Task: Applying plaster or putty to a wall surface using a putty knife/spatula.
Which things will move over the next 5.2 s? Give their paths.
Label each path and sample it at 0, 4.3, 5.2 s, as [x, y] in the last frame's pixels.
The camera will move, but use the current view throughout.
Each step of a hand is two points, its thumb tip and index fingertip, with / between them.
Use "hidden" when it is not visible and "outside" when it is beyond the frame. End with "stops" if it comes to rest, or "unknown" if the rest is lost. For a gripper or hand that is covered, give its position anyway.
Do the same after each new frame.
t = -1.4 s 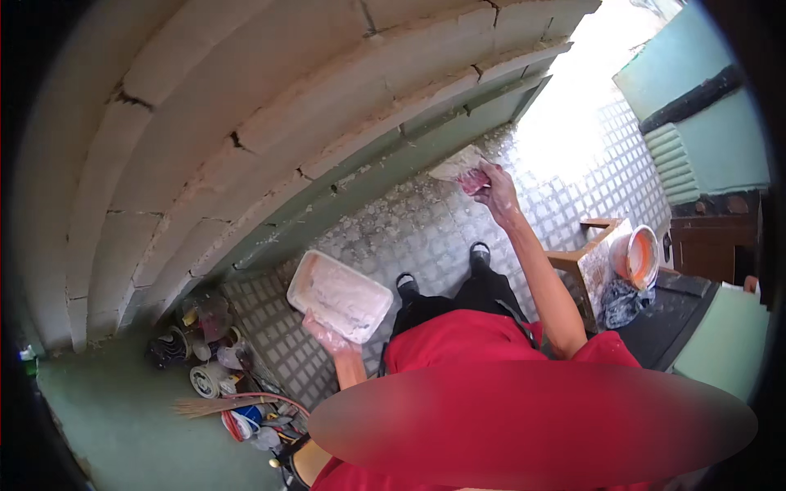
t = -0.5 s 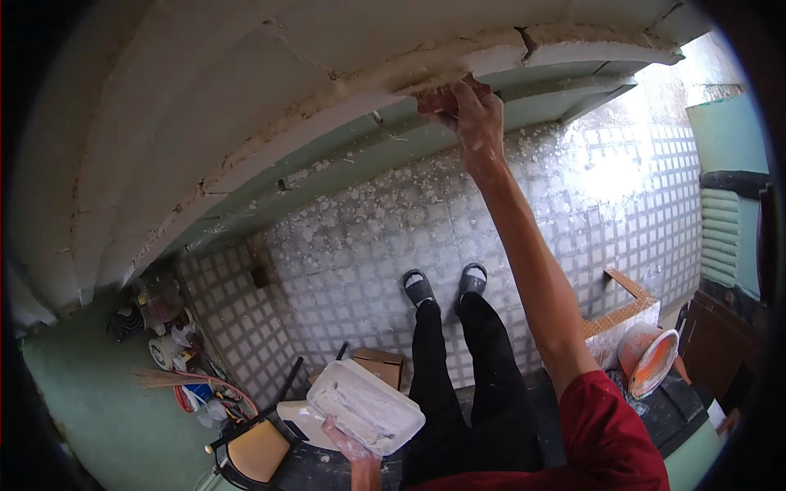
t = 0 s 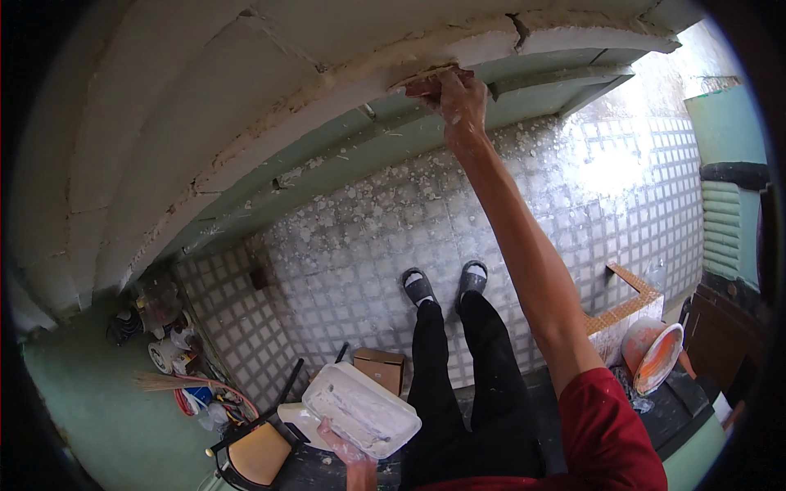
red plastic putty scraper: [429, 82] [459, 69] [352, 107]
right hand: [441, 72]/[427, 76] [466, 98]/[462, 66] [381, 140]/[363, 108]

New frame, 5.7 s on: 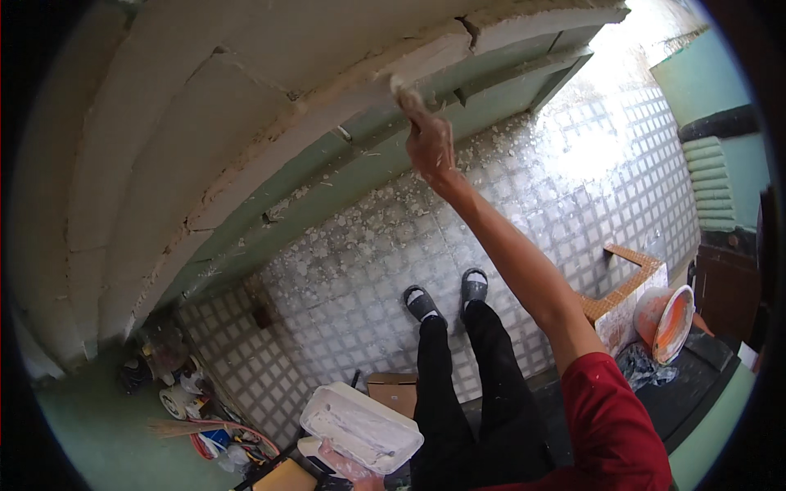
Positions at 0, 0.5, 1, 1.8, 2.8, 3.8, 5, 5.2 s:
white rectangular plaster tray: hidden hidden hidden [360, 438] [326, 385] [443, 428] [455, 489] [460, 483]
red plastic putty scraper: [407, 98] [443, 71] [460, 60] [358, 118] [678, 235] [560, 95] [475, 64] [488, 77]
right hand: [422, 114]/[404, 86] [441, 100]/[430, 74] [454, 96]/[451, 62] [396, 139]/[374, 112] [704, 245]/[693, 223] [568, 97]/[556, 97] [482, 57]/[467, 61] [495, 70]/[486, 77]

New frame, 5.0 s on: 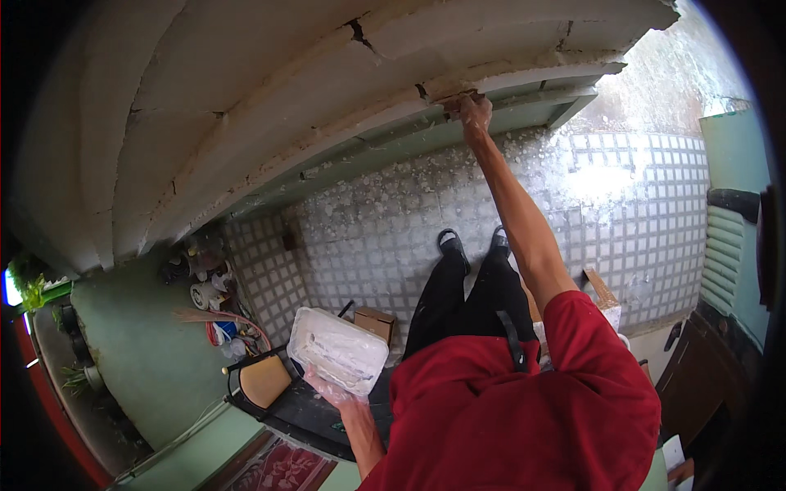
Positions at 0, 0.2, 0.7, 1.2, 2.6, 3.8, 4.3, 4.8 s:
white rectangular plaster tray: [338, 350] [342, 348] [374, 313] [369, 308] [376, 313] [399, 298] [402, 294] [412, 293]
red plastic putty scraper: [457, 102] [477, 108] [497, 98] [443, 111] [462, 92] [525, 92] [523, 84] [514, 85]
left hand: [307, 364]/[316, 337] [310, 360]/[319, 334] [337, 316]/[350, 297] [338, 306]/[349, 293] [344, 314]/[355, 297] [366, 297]/[380, 277] [369, 294]/[384, 273] [380, 290]/[396, 271]
right hand: [463, 97]/[453, 98] [484, 103]/[477, 106] [493, 117]/[499, 98] [457, 133]/[447, 111] [457, 118]/[451, 98] [539, 90]/[523, 92] [533, 77]/[518, 79] [530, 74]/[519, 73]

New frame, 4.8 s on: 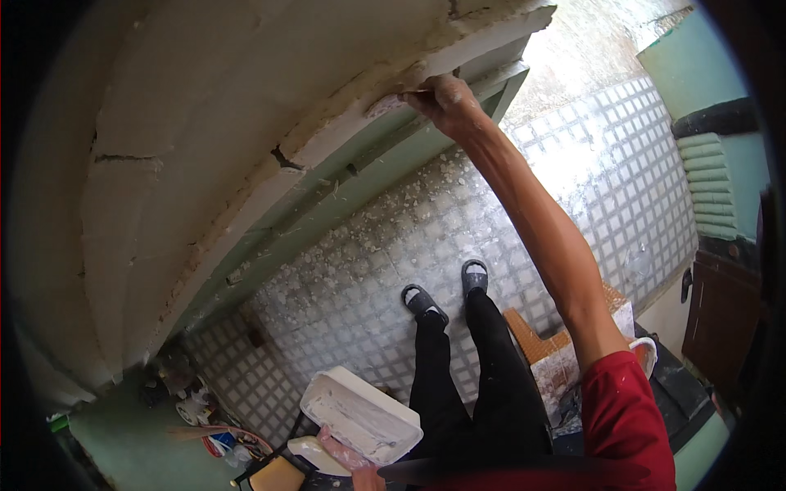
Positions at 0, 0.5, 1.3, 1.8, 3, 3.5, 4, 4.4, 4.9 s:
red plastic putty scraper: [403, 101] [466, 106] [378, 118] [370, 144] [395, 123] [388, 124] [368, 121] [361, 120] [363, 114]
left hand: [319, 427]/[336, 393] [325, 430]/[337, 399] [320, 429]/[334, 401] [318, 433]/[331, 396] [321, 436]/[332, 400] [321, 442]/[331, 410] stops
right hand: [419, 76]/[404, 81] [473, 109]/[467, 105] [398, 147]/[380, 107] [381, 161]/[363, 132] [394, 158]/[375, 129] [383, 167]/[370, 125] [367, 156]/[350, 131] [371, 166]/[344, 146] [368, 163]/[340, 146]

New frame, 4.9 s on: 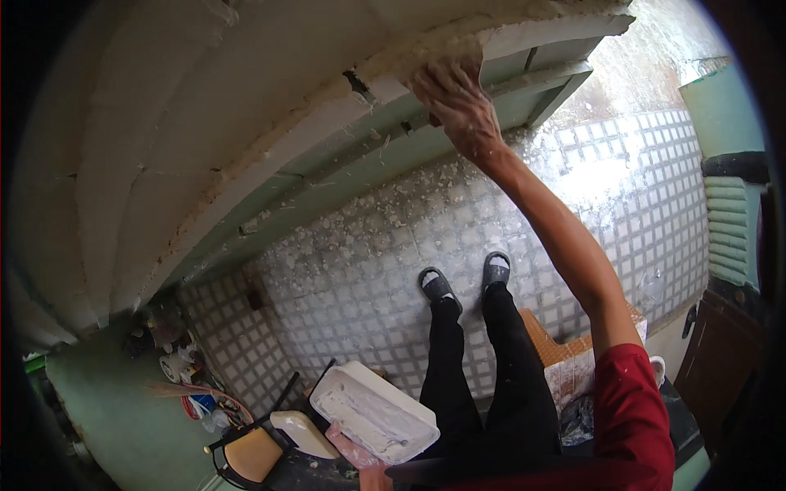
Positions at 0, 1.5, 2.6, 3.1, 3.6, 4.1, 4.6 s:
white rectangular plaster tray: [373, 412] [373, 409] [382, 410] [454, 397] [423, 424] [434, 397] [486, 354]
red plastic putty scraper: [442, 65] [523, 51] [462, 174] [667, 363] outside [464, 434] [580, 380]
left hand: [328, 423]/[341, 387] [331, 421]/[345, 379] [330, 426]/[345, 387] [351, 418]/[409, 354] [312, 422]/[359, 355] [327, 386]/[389, 321] [355, 343]/[432, 286]
right hand: [435, 118]/[413, 90] [505, 86]/[515, 54] [496, 163]/[474, 133] [745, 321]/[719, 278] outside/[563, 451] [467, 461]/[508, 369] [611, 388]/[603, 334]

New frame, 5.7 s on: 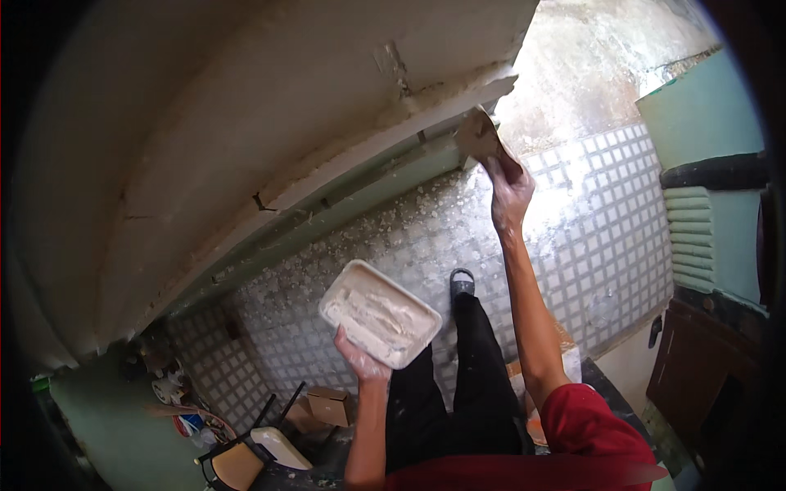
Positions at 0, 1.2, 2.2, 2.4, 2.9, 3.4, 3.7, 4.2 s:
white rectangular plaster tray: [379, 314] [359, 341] [348, 350] [348, 350] [348, 351] [355, 344] stops
red plastic putty scraper: [483, 141] [441, 130] [359, 171] [417, 139] [393, 157] [472, 107] [462, 100] [468, 126]
left hand: [336, 328]/[350, 303] [320, 353]/[331, 332] [309, 362]/[321, 340] unknown
right hand: [486, 162]/[490, 141] [438, 145]/[439, 122] [373, 193]/[357, 170] [429, 166]/[422, 140] [403, 173]/[399, 152] [494, 98]/[480, 117] [475, 83]/[474, 102] [489, 114]/[491, 128]

